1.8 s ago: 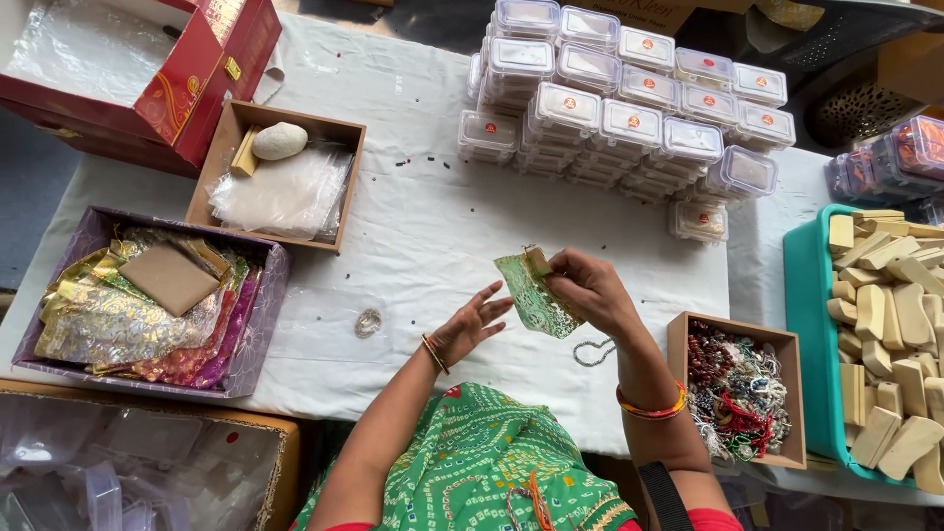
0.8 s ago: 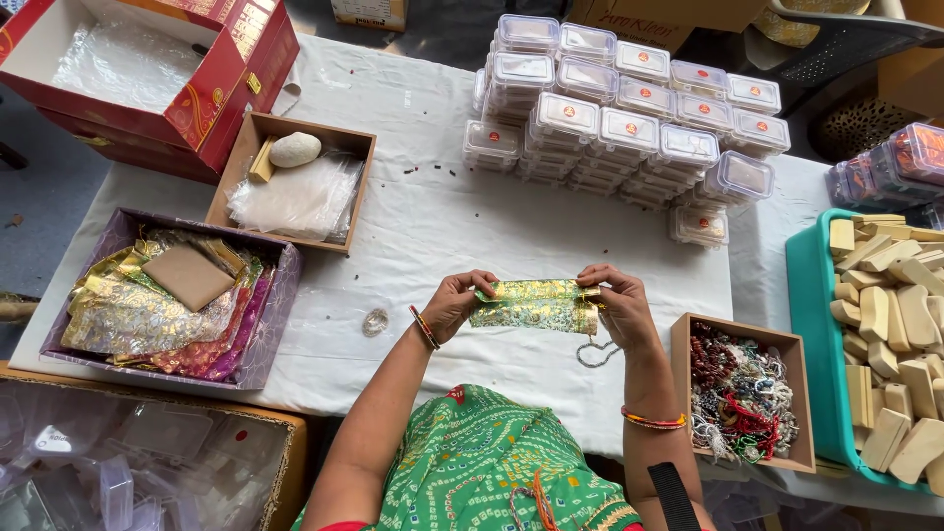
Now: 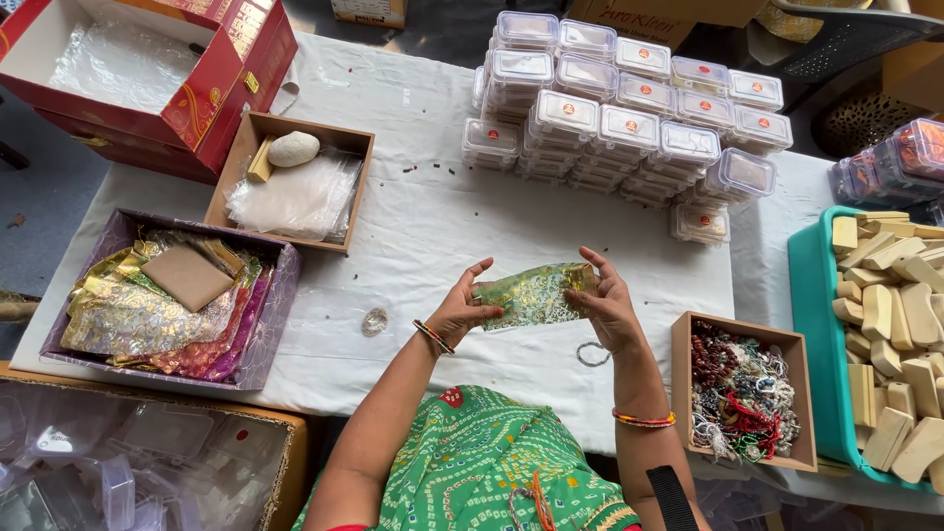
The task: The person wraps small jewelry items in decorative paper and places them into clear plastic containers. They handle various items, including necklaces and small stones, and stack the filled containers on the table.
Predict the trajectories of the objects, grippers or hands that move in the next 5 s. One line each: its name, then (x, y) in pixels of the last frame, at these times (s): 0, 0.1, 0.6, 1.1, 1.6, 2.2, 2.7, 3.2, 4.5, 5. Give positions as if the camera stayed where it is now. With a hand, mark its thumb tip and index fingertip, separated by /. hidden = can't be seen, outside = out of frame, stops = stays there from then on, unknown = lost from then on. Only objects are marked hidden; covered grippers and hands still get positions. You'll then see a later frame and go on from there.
green and gold foil pouch: (534, 295) (532, 296) (530, 307) (529, 287) (524, 274) (539, 278) (530, 302) (519, 307) (536, 303) (526, 308)
left hand: (500, 311)/(491, 262) (498, 307)/(487, 258) (486, 292)/(493, 286) (471, 291)/(485, 298) (486, 281)/(500, 285) (523, 319)/(508, 286) (519, 310)/(518, 293) (508, 295)/(516, 282) (514, 330)/(529, 304) (517, 323)/(525, 298)
right hand: (567, 294)/(580, 251) (571, 292)/(575, 258) (577, 296)/(572, 295) (597, 276)/(588, 258) (549, 296)/(489, 303) (531, 283)/(532, 274) (529, 296)/(522, 278) (511, 313)/(509, 293) (543, 282)/(539, 264) (539, 289)/(539, 288)

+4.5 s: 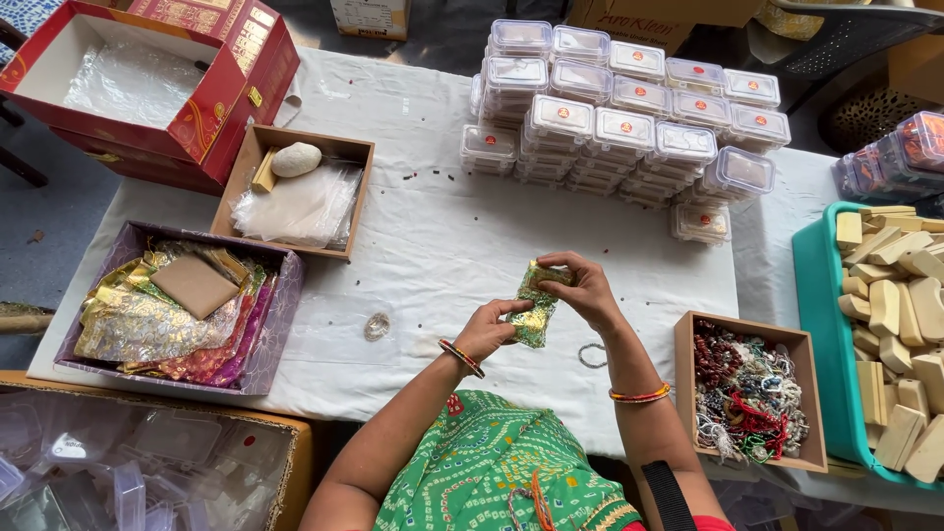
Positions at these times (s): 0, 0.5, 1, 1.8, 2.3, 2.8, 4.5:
green and gold foil pouch: (537, 302) (528, 308) (518, 300) (516, 301) (517, 309) (515, 312) (547, 306)
left hand: (516, 330)/(531, 304) (520, 323)/(527, 298) (510, 316)/(515, 289) (521, 306)/(506, 303) (512, 312)/(512, 301) (514, 306)/(505, 277) (132, 433)/(80, 436)
right hand: (543, 282)/(540, 264) (540, 289)/(539, 288) (525, 314)/(522, 308) (533, 306)/(532, 298) (532, 317)/(524, 299) (529, 314)/(530, 288) (562, 299)/(560, 295)

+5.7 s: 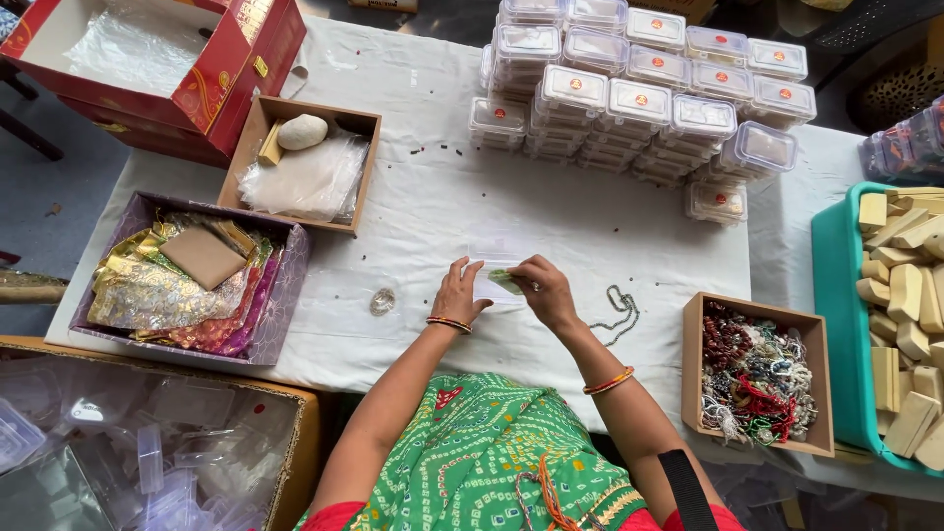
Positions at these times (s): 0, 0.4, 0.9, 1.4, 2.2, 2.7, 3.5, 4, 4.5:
green and gold foil pouch: (504, 279) (500, 280) (498, 278) (498, 281) (502, 289) (505, 295) (512, 299) (515, 277) (600, 241)
clear plastic container with red sticker: (499, 276) (498, 278) (497, 277) (498, 278) (495, 282) (504, 289) (513, 292) (514, 274) (656, 233)
left hand: (490, 305)/(479, 262) (487, 306)/(480, 270) (486, 305)/(486, 287) (489, 298)/(485, 281) (487, 308)/(469, 262) (492, 300)/(488, 271) (500, 300)/(499, 274) (498, 292)/(505, 273) (493, 325)/(504, 263)
right hand: (515, 279)/(512, 271) (499, 300)/(497, 297) (492, 304)/(491, 290) (497, 304)/(498, 289) (512, 311)/(517, 279) (522, 299)/(526, 270) (524, 309)/(530, 261) (533, 288)/(555, 259) (651, 242)/(664, 250)

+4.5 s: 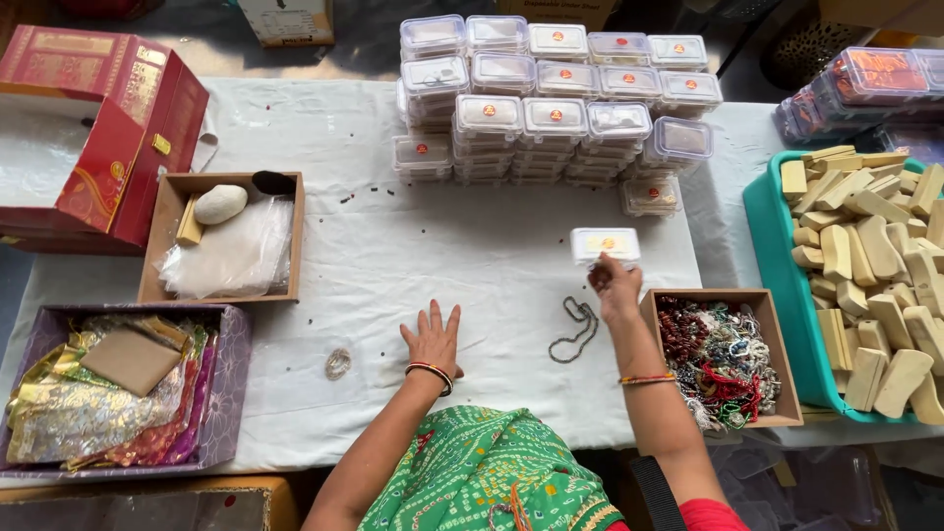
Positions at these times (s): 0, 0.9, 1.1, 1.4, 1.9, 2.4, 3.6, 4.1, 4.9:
green and gold foil pouch: (551, 266) (656, 194) stops
clear plastic container with red sticker: (605, 246) (656, 196) stops
whitish bead necklace: hidden hidden hidden hidden (751, 340) (753, 346) (503, 303) (471, 307) (477, 325)
left hand: (459, 367)/(459, 302) (463, 378)/(450, 309) (463, 377)/(451, 308) (463, 376)/(452, 308) (461, 379)/(449, 313) (462, 380)/(449, 316) (492, 316)/(487, 310) (451, 296)/(464, 298) (468, 314)/(481, 312)
right hand: (601, 256)/(616, 260) (661, 201)/(665, 201) (672, 211)/(675, 216) (695, 282)/(701, 277) (748, 342)/(763, 330) (770, 348)/(772, 347) (523, 288)/(520, 281) (493, 309)/(493, 306) (487, 313)/(487, 313)

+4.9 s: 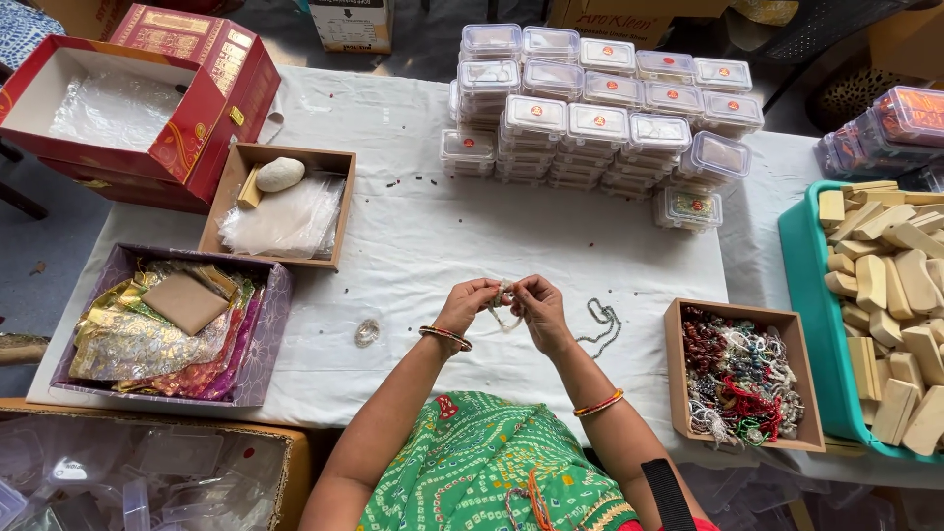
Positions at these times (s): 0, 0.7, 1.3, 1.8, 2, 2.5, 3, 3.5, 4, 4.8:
whitish bead necklace: (504, 301) (496, 308) (489, 303) (495, 302) (495, 303) (494, 307) (498, 312) (498, 318) stops
left hand: (497, 289)/(508, 290) (499, 295)/(490, 314) (487, 281)/(499, 285) (494, 313)/(491, 300) (501, 318)/(496, 317) (497, 309)/(495, 312) (500, 311)/(498, 310) (496, 303)/(497, 299) (385, 250)/(377, 242) (320, 228)/(310, 228)
right hand: (515, 289)/(514, 291) (500, 306)/(504, 300) (507, 306)/(507, 305) (505, 308)/(508, 307) (503, 311)/(504, 297) (499, 309)/(495, 299) (506, 310)/(502, 301) (505, 303)/(489, 284) (498, 307)/(483, 301) (503, 310)/(489, 305)

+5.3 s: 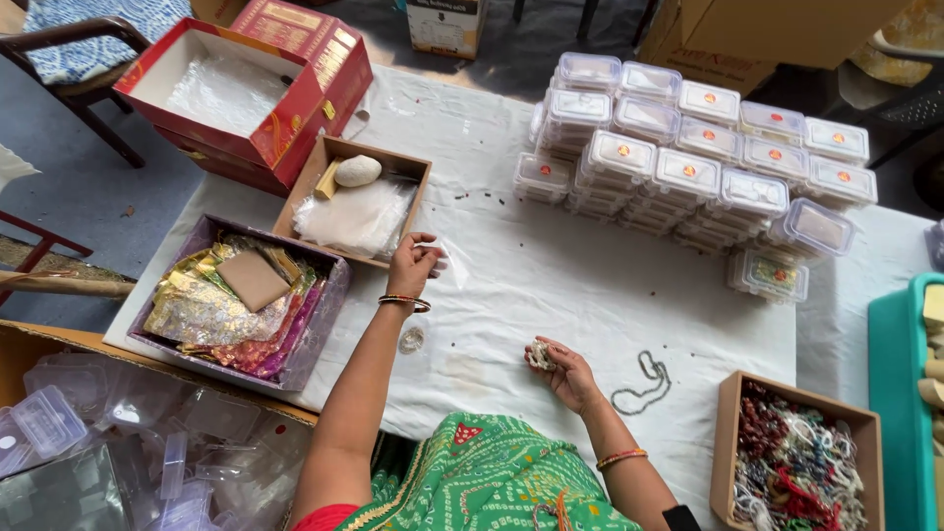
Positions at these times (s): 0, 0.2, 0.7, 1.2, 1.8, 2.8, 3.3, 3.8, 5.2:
small clear plastic bag: (448, 267) (492, 299) (545, 349) (543, 357) (537, 351) (531, 358) (530, 350) stops
left hand: (436, 247)/(434, 244) (487, 294)/(494, 283) (535, 344)/(536, 325) (535, 347)/(536, 342) (534, 349)/(541, 326) (523, 346)/(530, 342) (520, 347)/(530, 337) (521, 348)/(529, 337) (530, 353)/(539, 340)
right hand: (552, 346)/(537, 337) (557, 348)/(542, 340) (558, 342)/(549, 341) (550, 350)/(546, 352) (553, 340)/(543, 350) (543, 352)/(539, 358) (564, 341)/(539, 341) stops

